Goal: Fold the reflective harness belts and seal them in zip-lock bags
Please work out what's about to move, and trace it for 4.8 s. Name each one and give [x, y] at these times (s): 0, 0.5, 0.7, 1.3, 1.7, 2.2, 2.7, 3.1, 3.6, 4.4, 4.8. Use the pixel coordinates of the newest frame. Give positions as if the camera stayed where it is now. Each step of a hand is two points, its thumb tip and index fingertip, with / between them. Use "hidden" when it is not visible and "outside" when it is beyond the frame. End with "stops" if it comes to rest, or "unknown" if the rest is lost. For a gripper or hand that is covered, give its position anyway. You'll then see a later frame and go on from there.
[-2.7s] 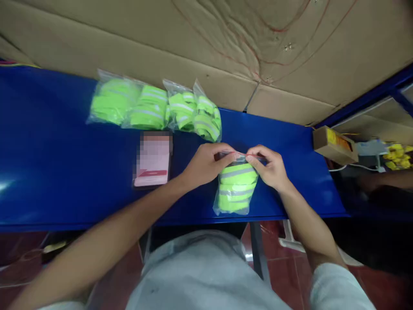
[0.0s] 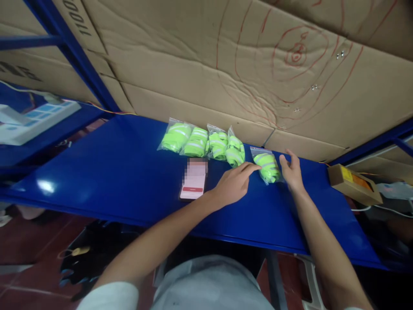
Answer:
zip-lock bag packed with a neon harness: [267, 166] [265, 159] [264, 158] [258, 151] stops
clear zip-lock bag: [217, 143] [221, 139] [217, 133] [259, 163] [251, 162] [257, 172] [256, 173] [256, 171] [256, 173] [253, 175] [258, 172]
neon reflective harness belt with black buckle: [218, 145] [222, 141] [218, 134] [259, 163] [248, 161] [254, 171] [252, 172] [251, 170] [251, 170] [253, 175] [251, 170]
left hand: [245, 175]/[261, 167] [221, 152]/[225, 138] [215, 139]/[218, 127] [245, 163]/[253, 163] [243, 164]/[233, 148] [248, 172]/[248, 165] [260, 189]/[250, 187] [255, 185]/[256, 185] [253, 184]/[253, 186] [244, 173]/[242, 179] [254, 189]/[254, 161]

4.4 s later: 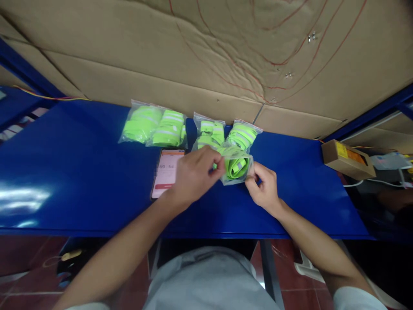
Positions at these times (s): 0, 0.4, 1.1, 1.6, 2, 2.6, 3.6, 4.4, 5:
neon reflective harness belt with black buckle: [234, 164] [231, 159] [233, 159] [230, 156] [231, 160] [230, 162] [239, 158] [239, 164] [240, 158]
left hand: [222, 163]/[220, 171] [235, 182]/[233, 147] [230, 168]/[228, 151] [225, 161]/[225, 141] [227, 162]/[227, 144] [229, 162]/[223, 148] [224, 153]/[219, 142] [226, 154]/[220, 144] [218, 147]/[217, 141]
right hand: [248, 176]/[257, 185] [263, 162]/[262, 166] [256, 169]/[257, 149] [253, 164]/[250, 152] [251, 167]/[246, 154] [241, 169]/[244, 158] [252, 160]/[251, 151] [251, 168]/[250, 157] [250, 162]/[246, 149]

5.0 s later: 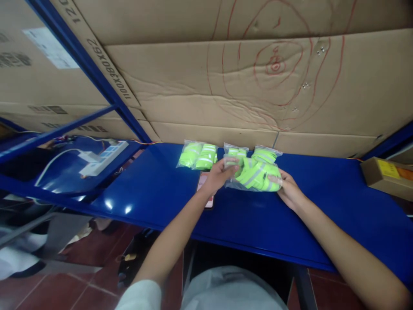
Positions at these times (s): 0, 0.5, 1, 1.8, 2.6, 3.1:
clear zip-lock bag: [252, 175] [162, 129] [164, 141] [167, 157] stops
neon reflective harness belt with black buckle: [258, 176] [288, 158] [266, 170] [256, 187] stops
left hand: [240, 167]/[239, 163] [154, 131]/[151, 128] unknown
right hand: [267, 179]/[264, 168] [298, 158]/[295, 154] [273, 171]/[272, 167] [262, 179]/[256, 176] [256, 200]/[256, 173] [258, 184]/[261, 173]

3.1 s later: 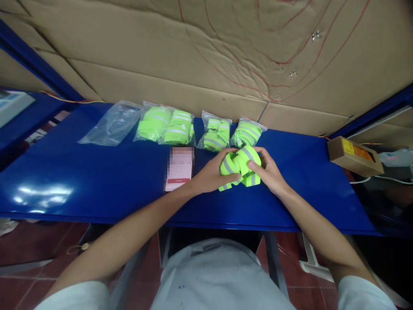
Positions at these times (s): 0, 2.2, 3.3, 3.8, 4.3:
neon reflective harness belt with black buckle: [241, 167] [298, 168] [276, 182] [268, 183] [296, 194]
left hand: [242, 178]/[238, 150] [247, 213]/[238, 195] [206, 167]/[221, 176] [207, 175]/[229, 176] [246, 181]/[259, 166]
right hand: [246, 164]/[248, 151] [373, 132]/[352, 134] [360, 188]/[359, 186] [288, 192]/[283, 169] [263, 201]/[279, 157]

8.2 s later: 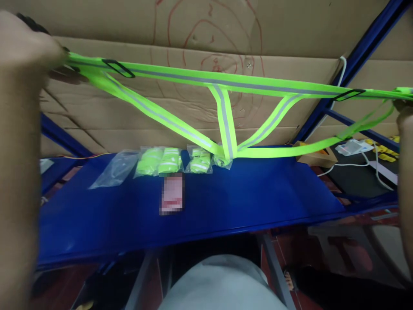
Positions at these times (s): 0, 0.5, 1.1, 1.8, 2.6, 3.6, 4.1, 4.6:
neon reflective harness belt with black buckle: hidden hidden [224, 182] [229, 181] [229, 183] [232, 188] [232, 187] [238, 195]

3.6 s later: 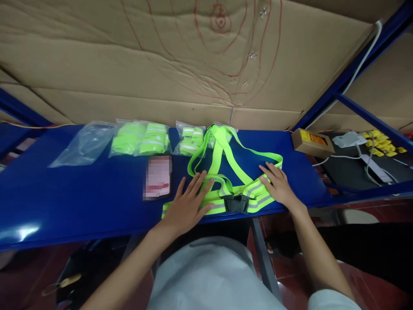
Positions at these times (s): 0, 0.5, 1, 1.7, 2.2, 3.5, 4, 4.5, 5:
neon reflective harness belt with black buckle: [226, 175] [226, 174] [233, 184] hidden [256, 258] [224, 192] [219, 191] [224, 185] [214, 186]
left hand: [213, 205]/[215, 182] [212, 205]/[218, 196] [226, 226]/[234, 205] unknown
right hand: [261, 178]/[258, 167] [260, 202]/[256, 188] [258, 214]/[245, 210] unknown

